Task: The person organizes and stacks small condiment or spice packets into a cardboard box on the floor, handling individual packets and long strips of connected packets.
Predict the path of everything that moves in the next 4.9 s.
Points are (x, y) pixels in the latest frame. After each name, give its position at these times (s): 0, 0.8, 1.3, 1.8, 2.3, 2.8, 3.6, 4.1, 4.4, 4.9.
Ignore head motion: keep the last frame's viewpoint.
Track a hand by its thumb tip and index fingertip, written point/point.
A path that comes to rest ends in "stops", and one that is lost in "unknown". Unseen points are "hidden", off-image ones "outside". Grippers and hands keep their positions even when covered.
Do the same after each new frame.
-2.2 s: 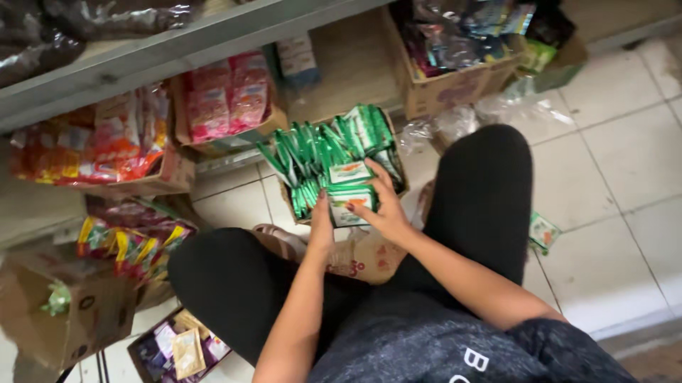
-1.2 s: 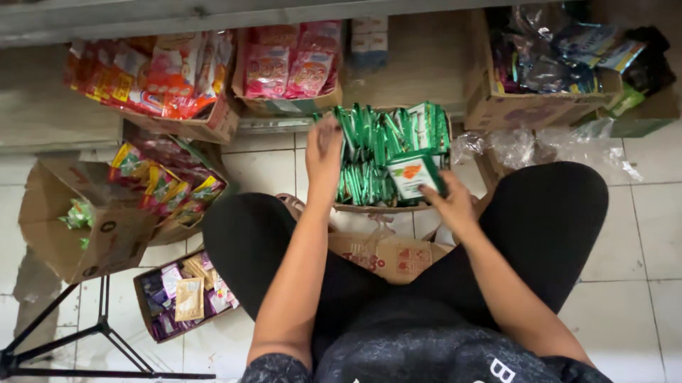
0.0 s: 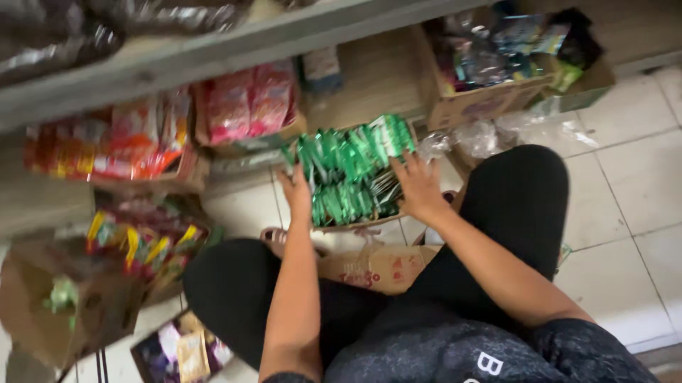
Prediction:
strip of green and white packets: (564, 255) (564, 255) (564, 255) (538, 234) (531, 235) (615, 190) (418, 193) (401, 229) (398, 240) (383, 235)
left hand: (298, 167)/(280, 169) (492, 178)/(502, 125) (544, 197)/(558, 160) (545, 204)/(552, 167) (548, 206)/(552, 169) (564, 236)/(622, 198) (354, 206)/(357, 191) (380, 219)/(359, 205) (382, 223)/(377, 209) (368, 213)/(366, 208)
right hand: (400, 204)/(393, 158) (504, 141)/(556, 99) (522, 211)/(553, 205) (507, 216)/(524, 205) (509, 229)/(514, 226) (571, 201)/(566, 196) (422, 227)/(446, 192) (397, 231)/(392, 207) (391, 235)/(396, 206) (394, 237)/(392, 207)

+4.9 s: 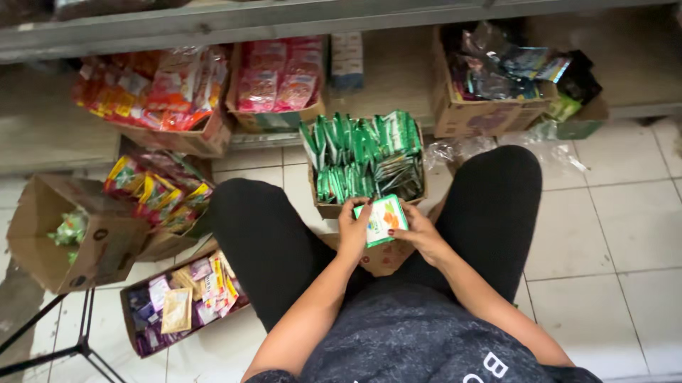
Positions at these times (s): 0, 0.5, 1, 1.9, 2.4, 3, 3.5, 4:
strip of green and white packets: (382, 220) (386, 200) (358, 171) hidden hidden hidden hidden hidden
left hand: (369, 206)/(369, 201) (376, 202)/(363, 196) (352, 175)/(345, 169) (360, 189)/(336, 152) (354, 209)/(328, 159) (356, 198)/(330, 163) (348, 199)/(353, 178) (357, 203)/(370, 182)
right hand: (391, 230)/(393, 203) (412, 208)/(415, 190) (407, 211)/(404, 197) (378, 195)/(379, 159) (397, 197)/(393, 158) (403, 197)/(391, 162) (405, 197)/(394, 163) (393, 188)/(398, 157)

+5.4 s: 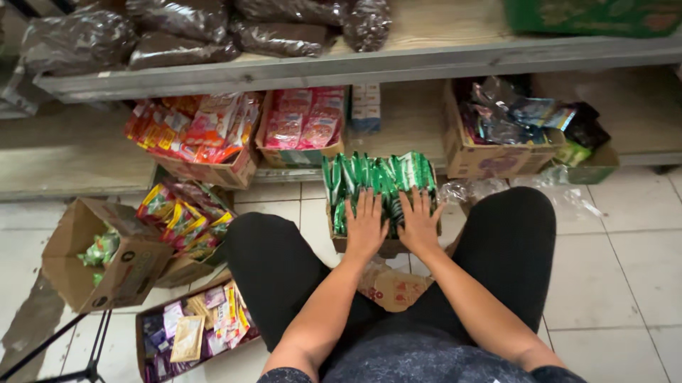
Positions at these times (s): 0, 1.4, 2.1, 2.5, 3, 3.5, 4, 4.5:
cardboard box of green packets: (380, 198) (380, 198) (380, 207) (379, 206) (376, 212) (376, 210) (380, 215) (374, 220)
left hand: (387, 220)/(377, 195) (369, 178)/(356, 159) (331, 180)/(316, 176) (335, 182)/(325, 185) (320, 195)/(323, 197) (327, 203)/(316, 210) (335, 205)/(329, 203) (329, 206)/(331, 208)
right hand: (399, 228)/(402, 193) (374, 182)/(383, 161) (416, 180)/(429, 161) (426, 189)/(437, 176) (431, 211)/(435, 206) (432, 214)/(436, 210) (428, 218)/(432, 221) (425, 227)/(429, 230)

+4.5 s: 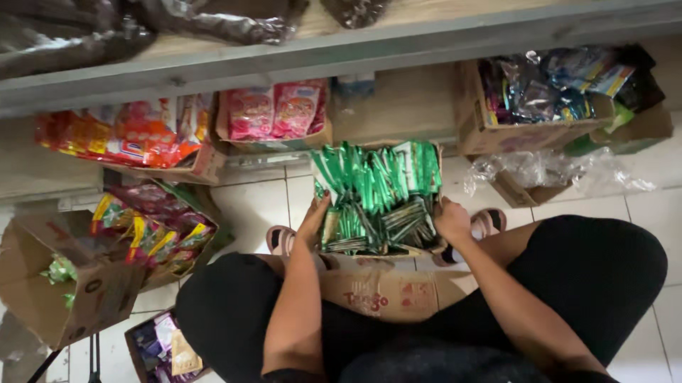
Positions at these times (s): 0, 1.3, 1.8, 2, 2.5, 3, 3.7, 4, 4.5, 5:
cardboard box of green packets: (379, 200) (392, 202) (392, 202) (392, 202) (392, 202) (392, 202) (392, 202) (393, 193) (392, 190) (411, 176)
left hand: (328, 195)/(330, 191) (377, 188)/(346, 159) (381, 188)/(347, 160) (379, 186)/(344, 161) (396, 185)/(375, 158) (394, 181)/(380, 155) (323, 195)/(320, 194) (333, 202)/(319, 198) (334, 200)/(329, 203) (336, 185)/(333, 177)
right hand: (438, 208)/(442, 209) (433, 191)/(452, 166) (430, 191)/(448, 165) (434, 181)/(452, 159) (400, 191)/(415, 160) (399, 187)/(412, 157) (460, 187)/(467, 171) (459, 212)/(460, 205) (449, 197)/(449, 193) (483, 203)/(485, 187)

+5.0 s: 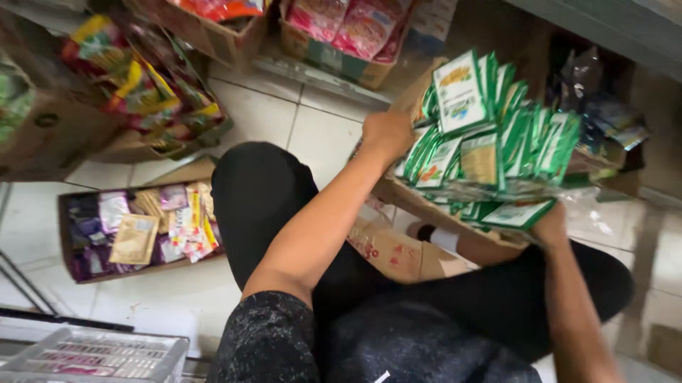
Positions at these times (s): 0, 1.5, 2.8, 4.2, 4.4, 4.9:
cardboard box of green packets: (482, 154) (478, 110) (497, 118) (541, 120) (552, 117) (526, 113)
left hand: (413, 132)/(406, 125) (413, 95)/(399, 101) (468, 96)/(450, 59) (471, 110)/(444, 70) (441, 117)/(414, 85) (432, 99)/(422, 85)
right hand: (517, 205)/(521, 193) (547, 143)/(534, 150) (489, 170)/(462, 175) (534, 155)/(537, 153) (578, 137)/(632, 141) (573, 131)/(574, 143)

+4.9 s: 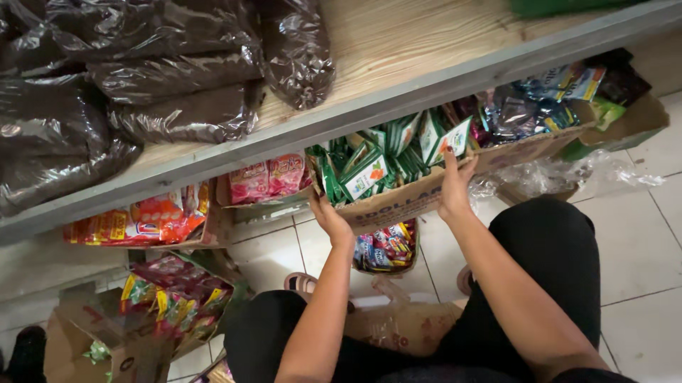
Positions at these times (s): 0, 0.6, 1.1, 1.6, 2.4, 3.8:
cardboard box of green packets: (391, 168) (387, 161) (389, 137) (386, 158) stops
small box of colorful packets: (385, 245) (385, 245) (385, 245) (385, 245) (373, 236) (381, 226)
left hand: (323, 196)/(317, 185) (331, 198)/(342, 190) (326, 158)/(325, 149) (327, 187)/(329, 180) (350, 250)/(341, 246) (311, 198)/(282, 181)
right hand: (448, 150)/(474, 144) (439, 163)/(436, 165) (441, 138)/(429, 139) (425, 187)/(432, 179) (389, 241)/(389, 229) (392, 247)/(398, 241)

